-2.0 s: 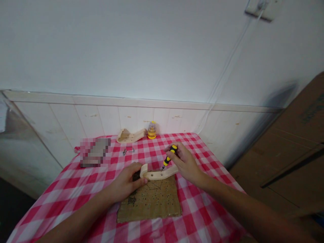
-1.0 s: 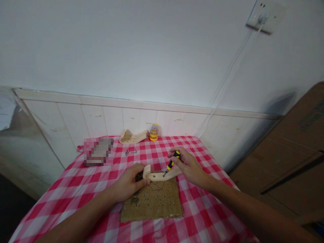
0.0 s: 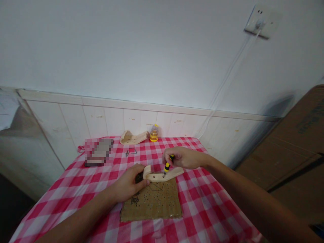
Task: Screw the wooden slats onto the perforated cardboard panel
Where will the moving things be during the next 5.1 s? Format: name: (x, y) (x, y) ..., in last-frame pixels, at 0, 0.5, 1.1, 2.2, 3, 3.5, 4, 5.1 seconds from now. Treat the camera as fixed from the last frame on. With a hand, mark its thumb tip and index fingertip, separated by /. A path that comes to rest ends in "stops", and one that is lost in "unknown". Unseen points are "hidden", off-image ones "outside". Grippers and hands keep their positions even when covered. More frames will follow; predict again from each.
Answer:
yellow and black screwdriver: (168, 165) (167, 164) (170, 155) (179, 162) stops
perforated cardboard panel: (152, 198) (152, 198) (152, 198) (159, 186) (162, 180) (160, 178) (165, 177) hidden
curved wooden slat: (160, 178) (160, 177) (160, 177) (149, 167) (151, 168) (150, 167) (150, 167) hidden
bunch of curved wooden slats: (135, 139) (135, 139) (135, 139) (135, 139) (135, 139) (132, 138) hidden (167, 161)
left hand: (150, 179)/(147, 178) (151, 179)/(148, 178) (149, 178)/(146, 177) (142, 161)/(138, 168) (143, 164)/(142, 163) (144, 165)/(145, 160) (146, 164)/(146, 162) unknown
right hand: (173, 164)/(172, 166) (171, 164)/(164, 166) (171, 154)/(169, 153) (147, 139)/(148, 139) unknown

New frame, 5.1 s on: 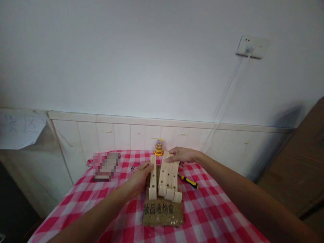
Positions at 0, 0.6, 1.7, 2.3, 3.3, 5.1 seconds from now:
perforated cardboard panel: hidden (162, 203) (160, 197) (158, 197) (157, 196) (152, 201)
curved wooden slat: hidden (151, 177) (149, 178) (147, 179) (145, 178) (140, 183)
curved wooden slat: (164, 175) (158, 177) (156, 178) (154, 177) (153, 177) (147, 182)
bunch of curved wooden slats: (172, 177) (168, 178) (166, 178) (165, 179) (163, 179) (144, 148)
right hand: (165, 162)/(169, 163) (158, 164)/(161, 161) (161, 163)/(164, 157) (160, 166)/(163, 159) (165, 167)/(164, 159) (147, 138)/(149, 137)

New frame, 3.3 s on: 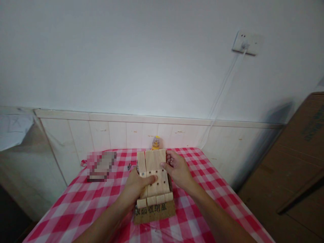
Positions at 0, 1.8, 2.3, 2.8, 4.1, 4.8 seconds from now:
perforated cardboard panel: (154, 194) (149, 199) (152, 195) (158, 198) (165, 205) (166, 205)
curved wooden slat: (142, 176) (137, 181) (140, 177) (142, 177) (151, 187) (152, 188)
curved wooden slat: (150, 175) (143, 180) (146, 175) (149, 177) (160, 187) (161, 188)
bunch of curved wooden slats: (160, 176) (141, 146) (135, 151) stops
left hand: (158, 176)/(152, 166) (142, 188)/(155, 179) (148, 181)/(155, 172) (153, 180)/(158, 171) (166, 191)/(163, 173) (162, 195)/(164, 173)
right hand: (162, 164)/(161, 157) (144, 135)/(146, 135) unknown

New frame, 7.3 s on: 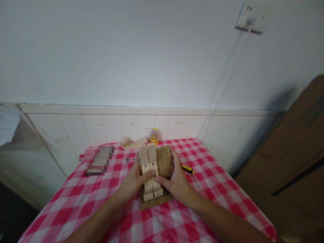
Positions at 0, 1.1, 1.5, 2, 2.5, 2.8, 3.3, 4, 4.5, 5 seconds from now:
perforated cardboard panel: (159, 175) (160, 180) (160, 179) (160, 179) (161, 182) (161, 182) (162, 191) stops
curved wooden slat: (146, 171) (146, 168) (146, 169) (145, 169) (146, 169) (145, 169) (149, 175) stops
curved wooden slat: (154, 169) (154, 168) (154, 168) (153, 168) (153, 168) (152, 167) (157, 174) (157, 177) (159, 177) (157, 174)
small metal screw: hidden hidden hidden hidden hidden hidden (132, 159) (132, 159) (141, 149) (150, 139)
left hand: (155, 168)/(149, 154) (157, 168)/(152, 158) (156, 168)/(152, 158) (158, 169)/(154, 158) (159, 169)/(155, 159) (157, 170)/(157, 159) (160, 182)/(162, 166) (159, 186)/(164, 169) (160, 186)/(164, 168) (159, 183)/(163, 163)
right hand: (155, 176)/(170, 146) (154, 176)/(165, 148) (153, 176)/(166, 147) (153, 175)/(166, 146) (155, 175)/(161, 152) (168, 147)/(169, 153) (152, 155)/(153, 155) (131, 159)/(130, 155) unknown

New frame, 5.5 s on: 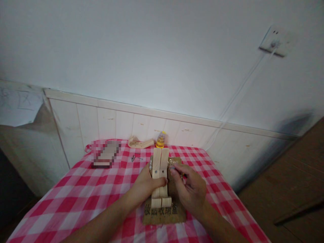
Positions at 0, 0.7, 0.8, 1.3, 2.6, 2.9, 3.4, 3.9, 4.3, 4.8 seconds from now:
perforated cardboard panel: (168, 192) (169, 191) (169, 190) (170, 192) (171, 170) (172, 191) (174, 194) (174, 195) (174, 194) (174, 186)
curved wooden slat: (156, 176) (156, 176) (155, 175) (156, 176) (161, 192) (159, 180) (161, 181) stops
curved wooden slat: (163, 175) (163, 176) (163, 176) (164, 177) (170, 196) (167, 180) (169, 181) stops
small metal screw: (171, 167) (181, 165) (178, 165) (173, 170) (177, 191) (177, 172) (170, 172) (170, 172) (170, 171) (179, 175)
left hand: (168, 181)/(167, 165) (169, 179)/(165, 165) (170, 180)/(165, 166) (170, 180)/(167, 166) (173, 186)/(168, 169) (172, 184)/(167, 167) (174, 187)/(170, 169) (174, 186)/(170, 168) (174, 187)/(170, 167) (173, 183)/(169, 165)
right hand: (174, 170)/(171, 167) (182, 166)/(180, 164) (181, 168)/(178, 166) (176, 173)/(174, 171) (182, 194)/(181, 191) (182, 175)/(180, 172) (175, 170)/(172, 170) (175, 170)/(172, 170) (174, 170)/(171, 169) (184, 177)/(183, 175)

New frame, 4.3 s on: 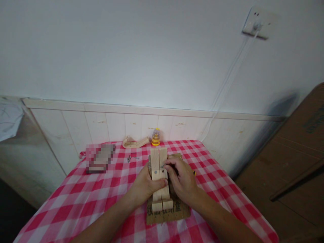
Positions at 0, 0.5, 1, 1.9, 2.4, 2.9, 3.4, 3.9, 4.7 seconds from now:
perforated cardboard panel: (169, 188) (169, 180) (166, 166) (166, 182) (166, 183) stops
curved wooden slat: (156, 177) (155, 179) (158, 191) (152, 174) (152, 173) (153, 175) stops
curved wooden slat: (164, 176) (164, 177) (167, 192) (160, 172) (160, 172) (161, 174) stops
small metal screw: (163, 167) (170, 169) (170, 168) (170, 167) (165, 168) (162, 168) stops
left hand: (169, 181)/(165, 163) (167, 178)/(162, 161) (167, 181)/(162, 161) (165, 173)/(159, 160) stops
right hand: (167, 165)/(164, 165) (176, 171)/(173, 169) (177, 180)/(175, 178) (176, 169)/(173, 167) (171, 170)/(169, 172) (166, 175)/(162, 176) (167, 174)/(163, 177) (166, 179)/(159, 178) (164, 177)/(159, 178)

